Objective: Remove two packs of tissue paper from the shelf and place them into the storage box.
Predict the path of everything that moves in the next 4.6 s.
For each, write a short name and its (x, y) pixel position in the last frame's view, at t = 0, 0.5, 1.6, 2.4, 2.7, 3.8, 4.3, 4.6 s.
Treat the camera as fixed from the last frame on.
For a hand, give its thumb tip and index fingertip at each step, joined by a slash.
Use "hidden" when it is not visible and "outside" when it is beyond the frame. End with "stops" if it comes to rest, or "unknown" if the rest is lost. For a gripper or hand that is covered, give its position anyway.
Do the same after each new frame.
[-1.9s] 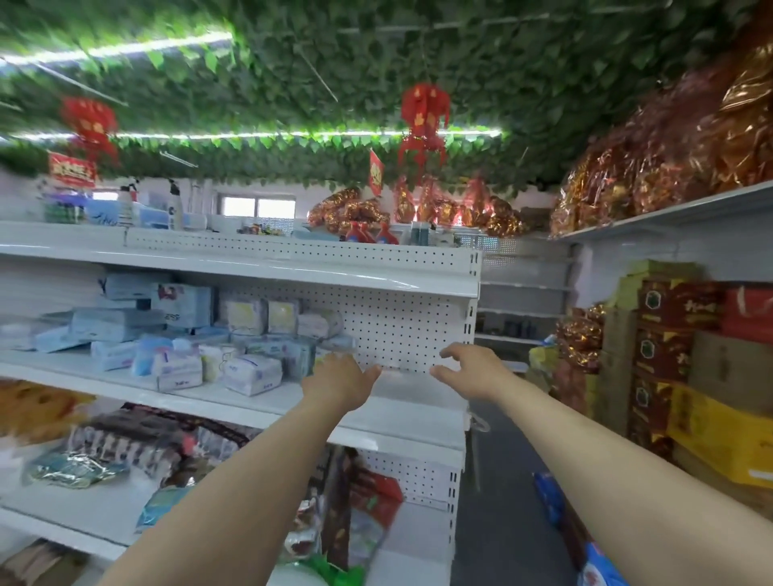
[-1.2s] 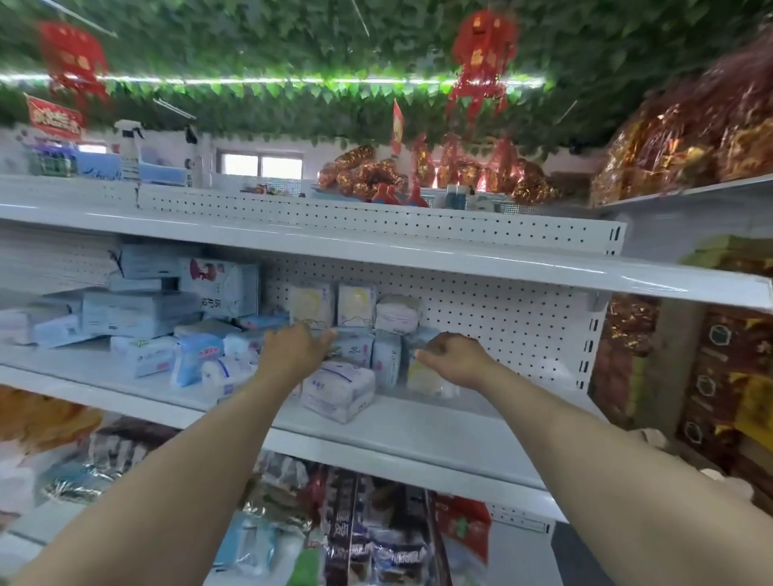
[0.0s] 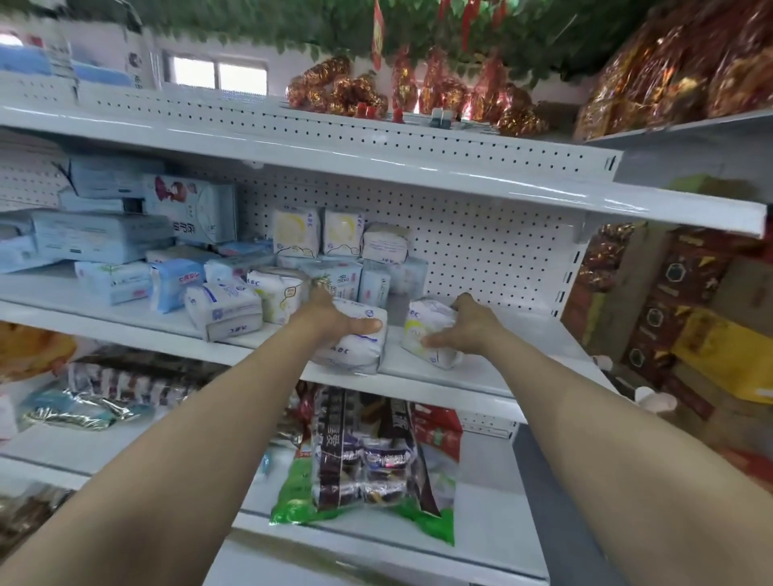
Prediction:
white tissue pack with blue print: (355, 337) (365, 447) outside outside outside outside outside outside
white tissue pack with yellow print: (430, 332) (470, 464) outside outside outside outside outside outside
left hand: (381, 322)/(320, 288) (369, 414)/(349, 427) (292, 583)/outside outside outside outside outside outside
right hand: (422, 343)/(452, 315) (459, 475)/(479, 451) outside outside outside outside outside outside

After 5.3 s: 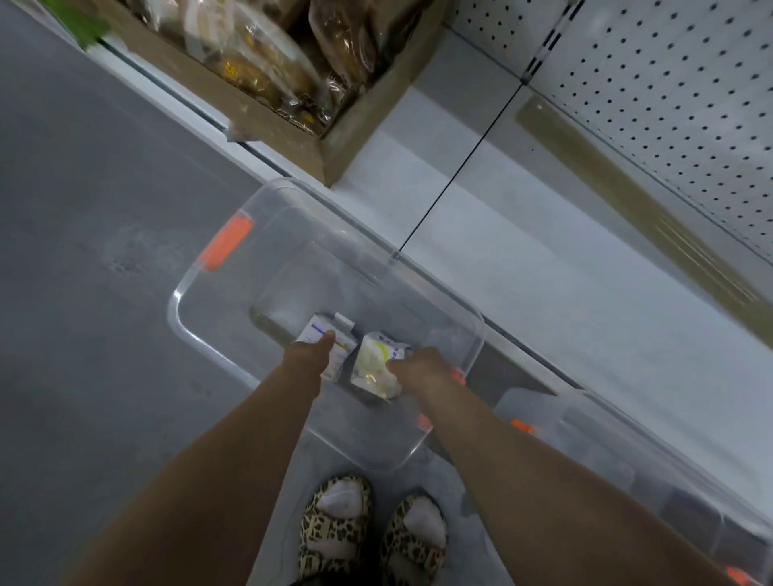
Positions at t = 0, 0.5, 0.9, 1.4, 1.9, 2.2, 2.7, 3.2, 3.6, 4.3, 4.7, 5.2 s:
white tissue pack with blue print: (326, 344) (337, 361) stops
left hand: (336, 333)/(319, 348) (386, 267)/(303, 231) unknown
right hand: (389, 366)/(412, 361) (552, 335)/(569, 289) unknown

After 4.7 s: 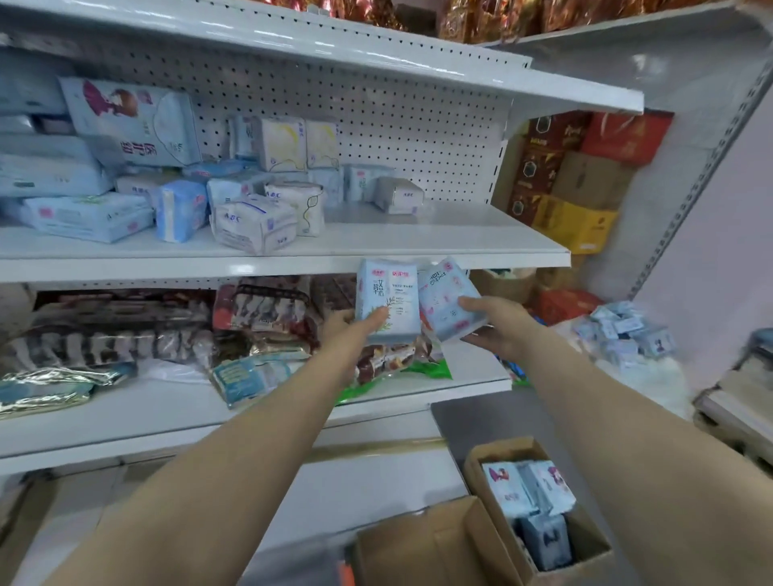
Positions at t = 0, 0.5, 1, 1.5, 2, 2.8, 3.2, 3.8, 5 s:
light blue tissue pack with leaf print: (389, 300) (400, 420) (419, 504) (413, 527) (332, 562) outside outside outside (419, 566)
light blue tissue pack with pink print: (448, 298) (465, 415) (476, 485) (460, 496) (390, 510) (301, 554) (296, 555) (300, 580) (449, 543)
left hand: (389, 309)/(369, 316) (404, 414)/(400, 428) (428, 499)/(423, 508) (422, 505)/(406, 541) (339, 556)/(331, 585) outside outside outside (397, 497)/(370, 507)
right hand: (456, 305)/(457, 304) (467, 413)/(470, 430) (478, 491)/(482, 498) (461, 502)/(469, 513) (396, 516)/(403, 523) (305, 563)/(322, 577) (306, 570)/(316, 577) outside unknown

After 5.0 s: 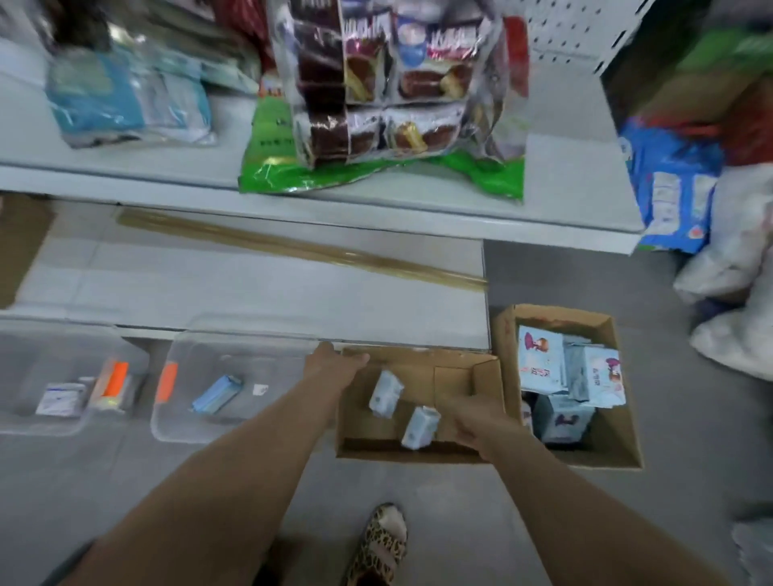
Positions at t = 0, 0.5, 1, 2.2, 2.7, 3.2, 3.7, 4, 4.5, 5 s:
left hand: (367, 352)/(333, 348) (602, 1)/outside unknown

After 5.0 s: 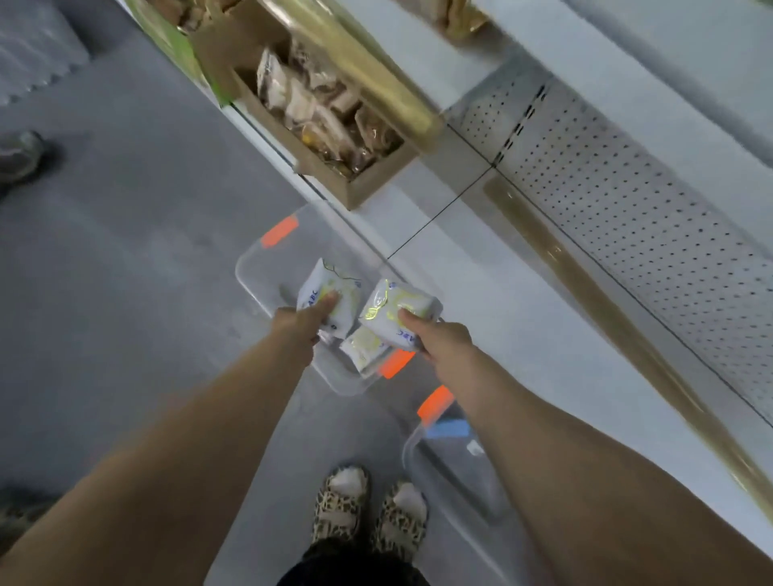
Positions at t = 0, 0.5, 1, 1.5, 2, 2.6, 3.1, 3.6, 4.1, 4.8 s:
white tissue pack with yellow print: (330, 297) (328, 285) (343, 288) (349, 272) stops
white tissue pack with yellow print: (400, 313) (373, 296) (381, 309) (380, 317) stops
left hand: (338, 290)/(323, 309) (335, 286)/(322, 299) (341, 285)/(336, 300) (329, 272)/(300, 271) outside unknown
right hand: (392, 308)/(411, 329) (368, 301)/(372, 314) (381, 315)/(390, 319) (393, 298)/(410, 294) (661, 31)/outside unknown

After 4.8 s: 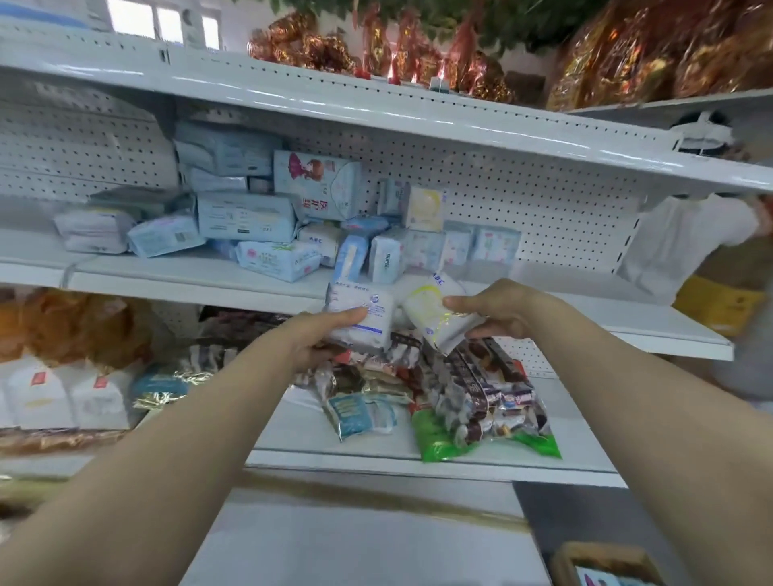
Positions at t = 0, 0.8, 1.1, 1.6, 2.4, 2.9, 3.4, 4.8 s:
white tissue pack with blue print: (360, 315) (98, 448) (37, 483) (15, 555) outside outside outside outside
white tissue pack with yellow print: (438, 312) (219, 428) (158, 456) (100, 536) outside outside outside outside
left hand: (370, 317)/(361, 324) (117, 446)/(114, 461) (52, 477)/(52, 497) (26, 548)/(0, 583) outside outside outside outside
right hand: (436, 306)/(458, 312) (226, 430)/(236, 437) (161, 456)/(173, 465) (97, 536)/(102, 559) outside outside outside outside

